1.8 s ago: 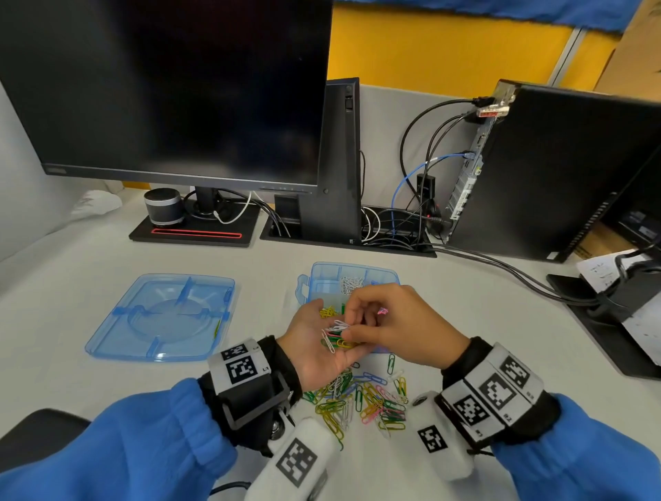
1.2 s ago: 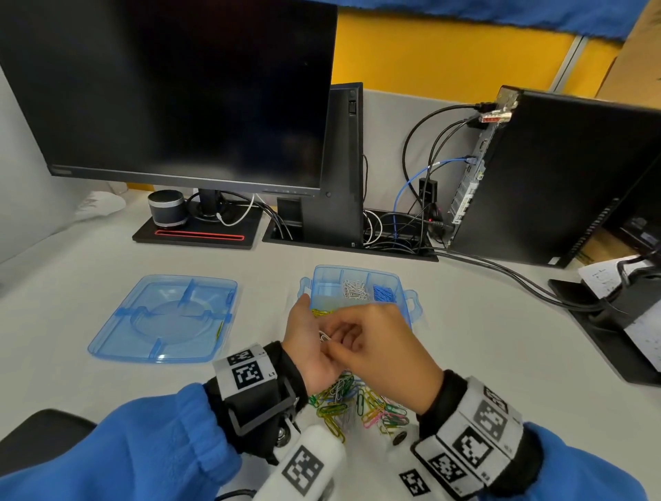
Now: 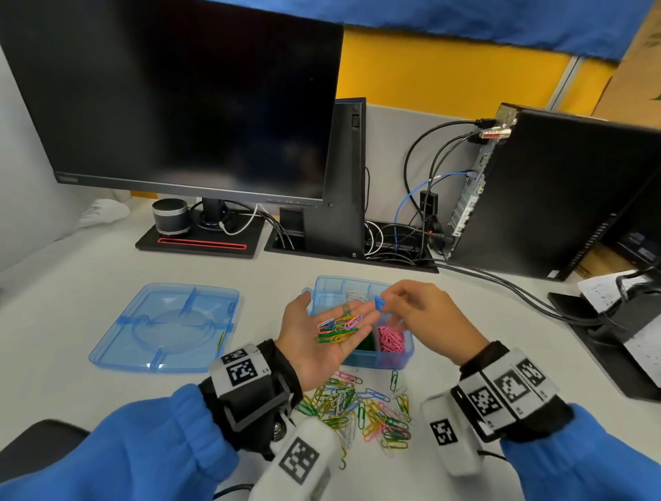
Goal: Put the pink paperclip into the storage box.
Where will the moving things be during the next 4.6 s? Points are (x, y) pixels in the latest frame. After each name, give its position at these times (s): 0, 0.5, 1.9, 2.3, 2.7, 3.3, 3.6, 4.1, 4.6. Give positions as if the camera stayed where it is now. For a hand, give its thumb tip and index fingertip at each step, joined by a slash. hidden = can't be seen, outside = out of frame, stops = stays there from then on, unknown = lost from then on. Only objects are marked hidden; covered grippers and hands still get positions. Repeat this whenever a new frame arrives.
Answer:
handful of mixed paperclips: (338, 329) (331, 324) (348, 338) (345, 342) (354, 339) (349, 337) (351, 342) (352, 353) (348, 351)
pink paperclip: (352, 321) (346, 314) (360, 322) (383, 295) hidden hidden hidden hidden hidden
blue paperclip: hidden hidden hidden hidden hidden (358, 322) (365, 318) (384, 300) (398, 286)
left hand: (316, 290)/(364, 307) (319, 286)/(358, 293) (334, 303)/(383, 313) (341, 314)/(375, 319) (323, 288)/(384, 317) (345, 307)/(381, 310) (352, 313)/(386, 321) (349, 324)/(389, 335) (345, 323)/(379, 328)
right hand: (387, 296)/(379, 302) (375, 307)/(355, 324) (363, 321)/(362, 321) (385, 298)/(386, 300) (371, 317)/(363, 311) (371, 320)/(354, 315) (376, 316)/(370, 315) (396, 288)/(398, 290) (397, 284)/(403, 285)

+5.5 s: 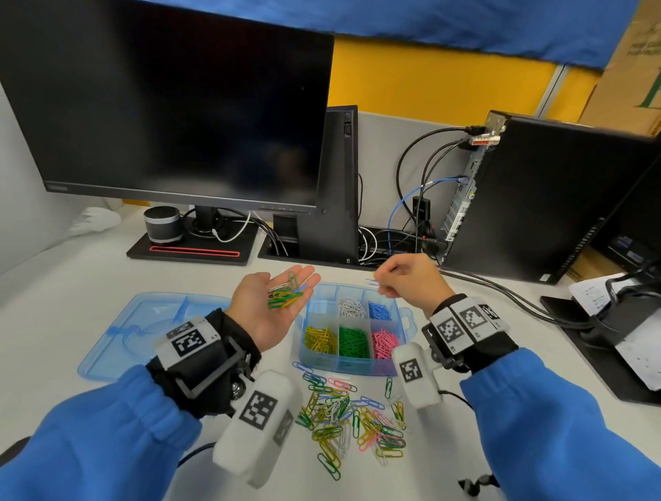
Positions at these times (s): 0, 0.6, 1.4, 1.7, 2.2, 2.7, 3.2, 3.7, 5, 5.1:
handful of mixed paperclips: (285, 295) (292, 303) (328, 334) (335, 337) (329, 343) (340, 356) (346, 364) (359, 383) (336, 343) (336, 342)
white paperclip: hidden hidden hidden (334, 321) (332, 327) (340, 340) (344, 349) (355, 367) hidden hidden
blue paperclip: hidden hidden hidden hidden hidden (362, 355) (369, 362) (380, 382) (359, 340) (358, 337)
left hand: (272, 274)/(305, 268) (281, 280)/(315, 275) (318, 289)/(367, 303) (316, 294)/(366, 314) (321, 298)/(366, 321) (330, 317)/(374, 334) (323, 320)/(382, 348) (333, 330)/(391, 363) (311, 293)/(368, 325) (312, 291)/(368, 324)
right hand: (377, 277)/(378, 279) (356, 291)/(354, 295) (333, 335)/(333, 333) (348, 310)/(345, 311) (337, 345)/(338, 345) (343, 314)/(344, 318) (363, 307)/(349, 304) (355, 362)/(355, 358) (356, 327)/(340, 318) (356, 326)/(347, 319)

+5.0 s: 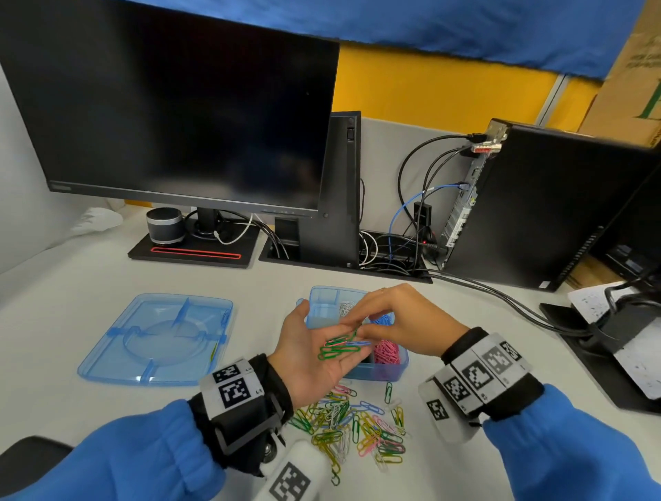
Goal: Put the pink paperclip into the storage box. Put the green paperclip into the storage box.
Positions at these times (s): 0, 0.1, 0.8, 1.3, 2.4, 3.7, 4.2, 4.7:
handful of mixed paperclips: (338, 347) (338, 346) (337, 349) (335, 350) (343, 350) (336, 355) (321, 344) hidden
blue paperclip: (360, 344) (359, 342) (353, 343) (379, 291) hidden hidden hidden hidden
left hand: (313, 297)/(369, 329) (314, 295)/(370, 328) (316, 298)/(365, 325) (316, 302)/(362, 329) (322, 287)/(383, 317) (327, 310)/(367, 337) (309, 309)/(348, 320) (351, 270)/(367, 286)
right hand: (357, 331)/(341, 322) (357, 330)/(349, 323) (359, 341)/(356, 340) (386, 291)/(384, 296) (347, 341)/(345, 340) (399, 315)/(394, 319) (386, 314)/(381, 309) (377, 315)/(366, 308)

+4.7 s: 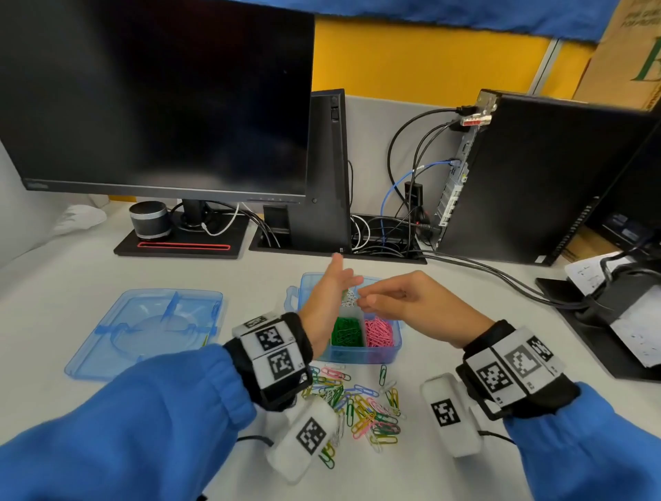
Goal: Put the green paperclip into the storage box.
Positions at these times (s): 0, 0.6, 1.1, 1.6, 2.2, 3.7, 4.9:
pile of colored paperclips: (351, 407) (351, 407) (339, 413) (330, 413) stops
small bunch of pink, white and green paperclips: hidden hidden hidden hidden (354, 346) (320, 338) (327, 326)
left hand: (338, 255)/(357, 270) (358, 283)/(361, 293) (312, 399)/(310, 359) (350, 369)/(342, 372) (348, 316)/(387, 334) (320, 309)/(355, 336) (322, 282)/(362, 315)
right hand: (367, 298)/(356, 292) (406, 378)/(398, 371) (378, 443)/(377, 410) (374, 396)/(380, 396) (349, 339)/(351, 334) (348, 298)/(348, 299) (331, 321)/(333, 324)

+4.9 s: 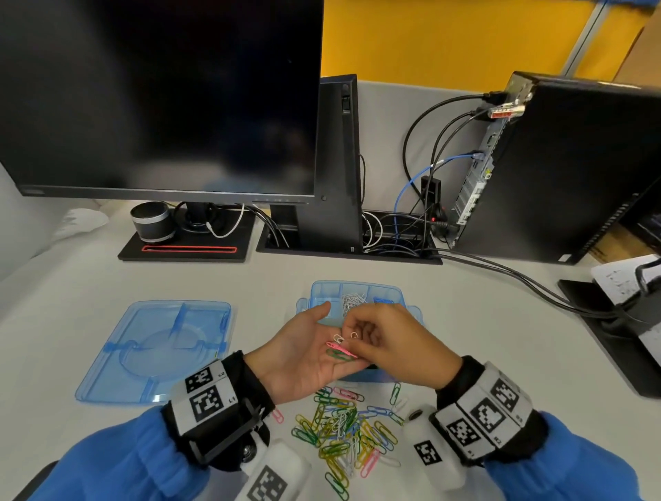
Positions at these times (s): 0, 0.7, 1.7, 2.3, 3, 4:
small bunch of pink, white and green paperclips: (340, 350) (327, 323) (335, 327) hidden hidden hidden
pink paperclip: (340, 348) (326, 316) (388, 310) hidden hidden hidden
left hand: (333, 302)/(377, 338) (328, 285)/(358, 297) (350, 303)/(360, 291) (371, 340)/(384, 325) (326, 426)/(323, 397) (362, 345)/(401, 349)
right hand: (343, 344)/(346, 348) (329, 325)/(323, 314) (395, 310)/(395, 313) (406, 404)/(401, 395) (342, 451)/(322, 414) (355, 355)/(345, 353)

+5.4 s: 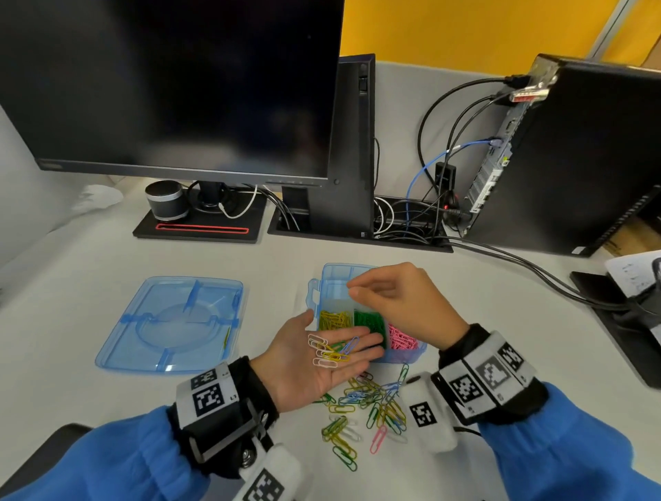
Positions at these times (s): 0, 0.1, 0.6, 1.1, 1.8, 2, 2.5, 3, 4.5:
small bunch of yellow, white and green paperclips: (330, 350) (328, 345) (331, 338) (330, 344) (323, 331) hidden hidden hidden (336, 321)
yellow paperclip: hidden hidden (341, 335) (354, 320) (350, 314) (332, 303) (329, 297) hidden hidden
white paperclip: hidden hidden hidden hidden hidden (329, 299) (323, 294) (332, 297) (328, 276)
left hand: (320, 307)/(371, 337) (313, 296)/(370, 327) (313, 283)/(381, 314) (341, 310)/(367, 323) (339, 307)/(352, 309) (321, 293)/(329, 295) (312, 289)/(319, 291) (325, 297)/(332, 299) (304, 272)/(358, 300)
right hand: (350, 292)/(347, 289) (352, 300)/(347, 300) (350, 340)/(351, 339) (358, 323)/(366, 334) (355, 306)/(359, 319) (338, 297)/(343, 307) (334, 293)/(340, 300) (330, 299)/(330, 294) (332, 277)/(323, 275)

